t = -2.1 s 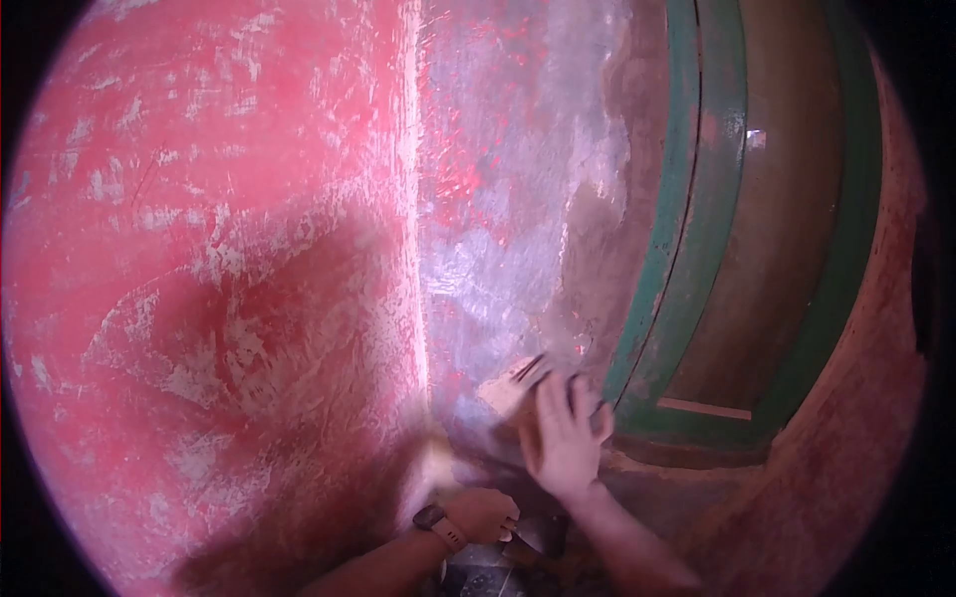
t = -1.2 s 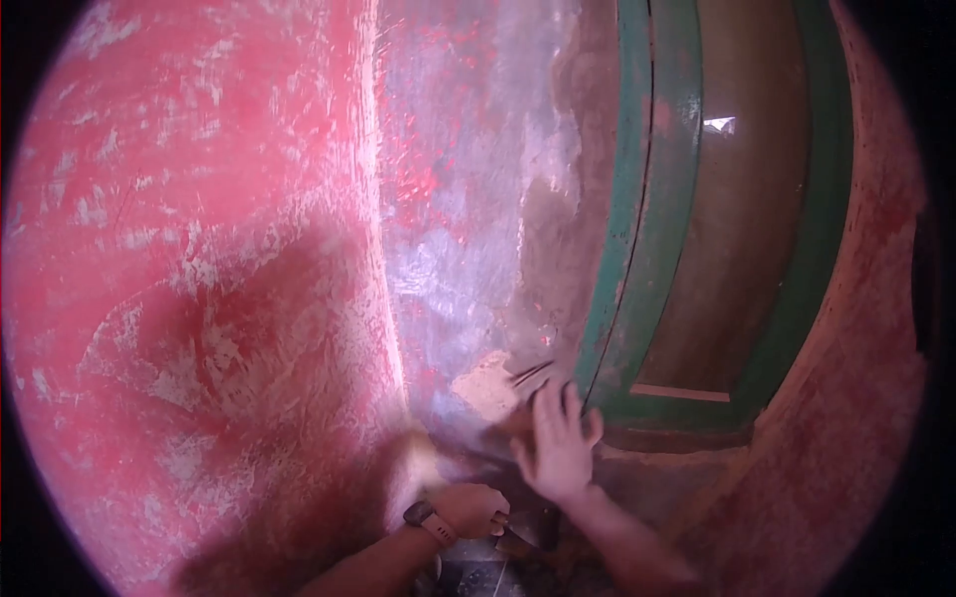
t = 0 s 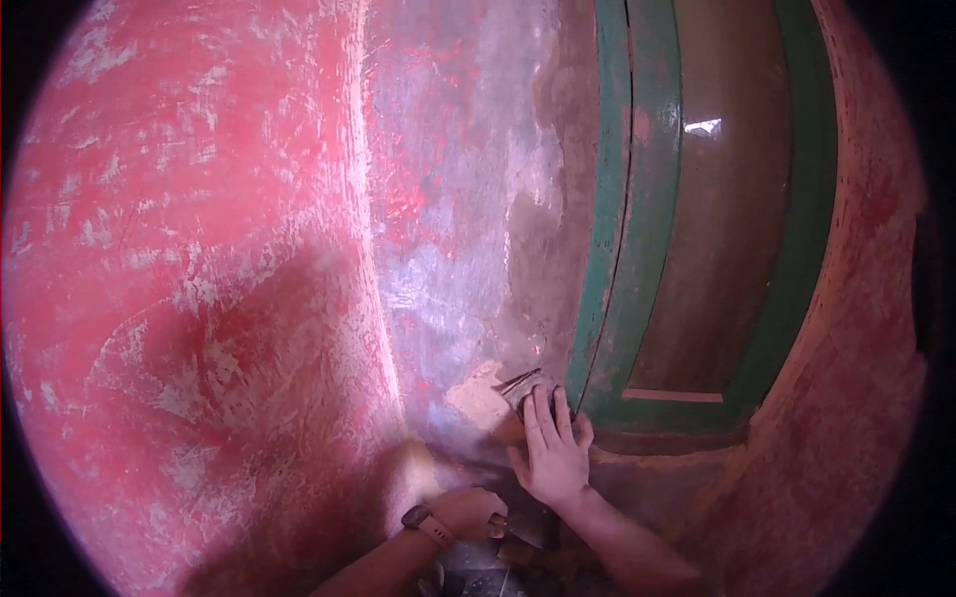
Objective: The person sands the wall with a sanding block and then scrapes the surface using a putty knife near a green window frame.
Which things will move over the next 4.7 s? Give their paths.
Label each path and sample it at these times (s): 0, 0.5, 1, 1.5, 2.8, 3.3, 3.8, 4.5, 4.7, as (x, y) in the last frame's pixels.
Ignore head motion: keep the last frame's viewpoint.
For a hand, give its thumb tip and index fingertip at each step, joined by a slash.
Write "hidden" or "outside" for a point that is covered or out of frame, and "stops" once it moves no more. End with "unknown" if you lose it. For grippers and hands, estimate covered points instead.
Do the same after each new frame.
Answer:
folded sandpaper block: (527, 393) (552, 348) (547, 363) (524, 393) (548, 379) (546, 388) (559, 425) (563, 415) (576, 404)
putty knife: (521, 527) (508, 501) (515, 504) (511, 509) (507, 514) (509, 512) (506, 514) (513, 511) (517, 508)
left hand: (503, 533)/(490, 525) (485, 510)/(475, 503) (498, 520)/(482, 510) (496, 522)/(479, 511) (487, 521)/(475, 512) (488, 528)/(477, 518) (485, 523)/(476, 514) (495, 522)/(479, 512) (497, 520)/(482, 511)
right hand: (517, 449)/(532, 399) (517, 407)/(555, 350) (512, 425)/(545, 369) (513, 451)/(526, 401) (511, 445)/(551, 382) (521, 456)/(546, 400) (538, 478)/(556, 428) (569, 447)/(568, 416) (580, 439)/(580, 405)

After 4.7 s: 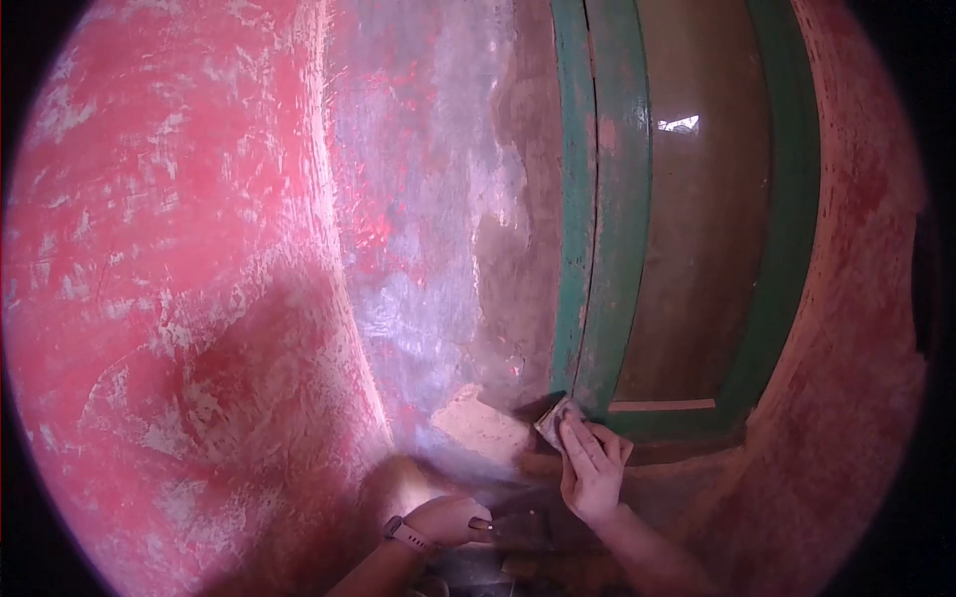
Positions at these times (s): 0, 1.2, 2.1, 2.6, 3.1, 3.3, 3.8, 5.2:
folded sandpaper block: (560, 422) (535, 440) (541, 443) (538, 438) (533, 427) (542, 445) (543, 447) (578, 456)
putty knife: (511, 525) (494, 525) (492, 528) (494, 529) (498, 526) (486, 528) (484, 528) (520, 535)
left hand: (491, 539)/(476, 530) (465, 538)/(461, 522) (462, 540)/(463, 522) (465, 542)/(463, 522) (471, 542)/(463, 526) (461, 540)/(457, 518) (458, 539)/(455, 518) (491, 551)/(492, 531)
right hand: (567, 456)/(564, 423) (547, 475)/(538, 438) (555, 477)/(540, 446) (550, 475)/(538, 443) (547, 463)/(539, 423) (557, 475)/(547, 442) (555, 476)/(548, 441) (591, 489)/(579, 464)

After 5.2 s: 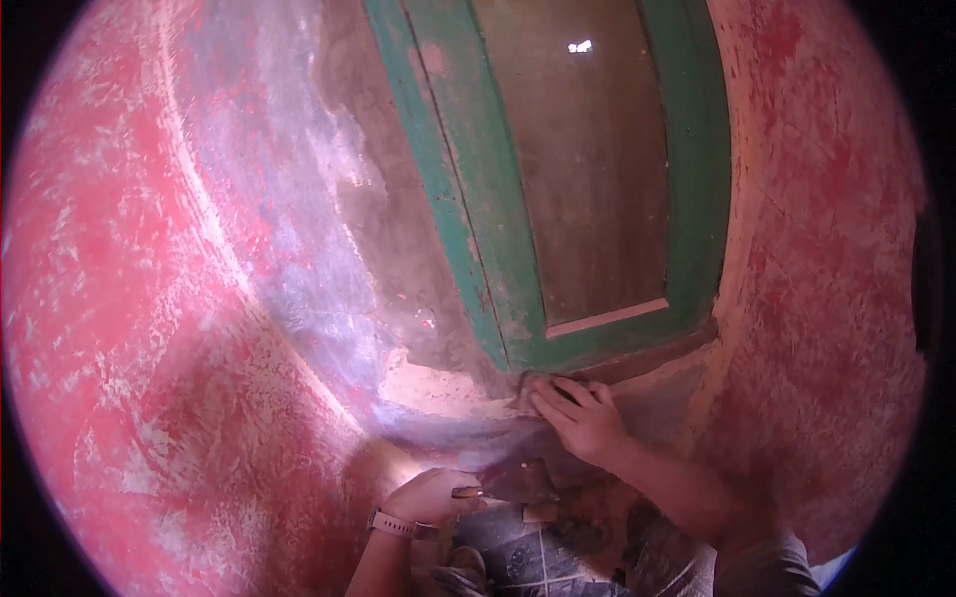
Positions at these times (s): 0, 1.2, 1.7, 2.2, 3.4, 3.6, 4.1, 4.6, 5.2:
folded sandpaper block: (535, 393) (573, 391) (603, 384) (527, 394) (520, 393) (550, 393) (563, 393) (545, 392) (575, 393)
putty knife: (506, 487) (493, 485) (479, 486) (498, 482) (504, 483) (485, 482) (480, 486) (487, 489) (509, 485)
left hand: (482, 510)/(479, 489) (471, 504)/(460, 491) (456, 503)/(448, 488) (476, 501)/(467, 482) (481, 505)/(475, 481) (462, 502)/(454, 482) (457, 507)/(450, 484) (465, 509)/(459, 485) (485, 505)/(479, 482)
right hand: (560, 423)/(537, 400) (594, 413)/(574, 398) (625, 404)/(604, 390) (558, 415)/(535, 400) (542, 417)/(519, 398) (569, 413)/(548, 393) (574, 410)/(557, 392) (566, 412)/(543, 395) (575, 439)/(557, 406)

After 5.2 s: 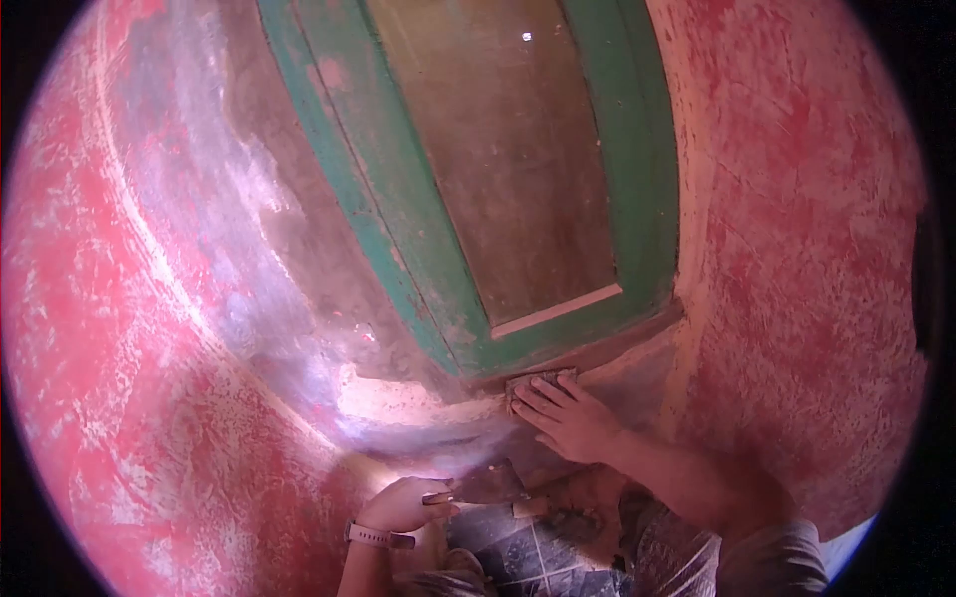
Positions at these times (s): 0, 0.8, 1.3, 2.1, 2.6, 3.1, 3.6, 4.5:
folded sandpaper block: (535, 390) (664, 323) (661, 320) (625, 341) (652, 329) (664, 321) (608, 349) (600, 350)
left hand: (456, 510)/(450, 487) (453, 509)/(445, 494) (458, 507)/(453, 492) (441, 512)/(438, 496) (449, 508)/(440, 487) (441, 515)/(433, 503) (448, 513)/(438, 500) (458, 516)/(452, 497)
right hand: (541, 436)/(517, 405) (611, 370)/(647, 320) (605, 374)/(641, 321) (568, 395)/(609, 338) (600, 378)/(644, 324) (618, 371)/(657, 323) (586, 402)/(608, 344) (562, 405)/(591, 346)

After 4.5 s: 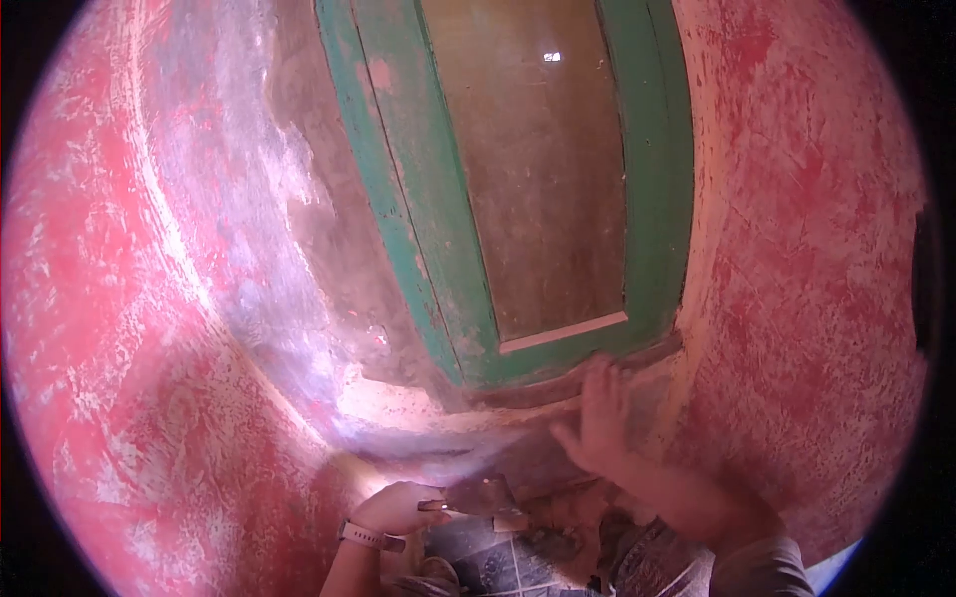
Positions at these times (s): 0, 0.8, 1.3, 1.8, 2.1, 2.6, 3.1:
folded sandpaper block: (600, 373) (542, 401) (557, 387) (600, 371) (581, 382) (561, 390) (589, 372)
right hand: (559, 424)/(591, 369) (533, 466)/(543, 405) (535, 445)/(556, 385) (551, 426)/(587, 372) (555, 439)/(580, 381) (548, 453)/(570, 391) (549, 433)/(585, 378)

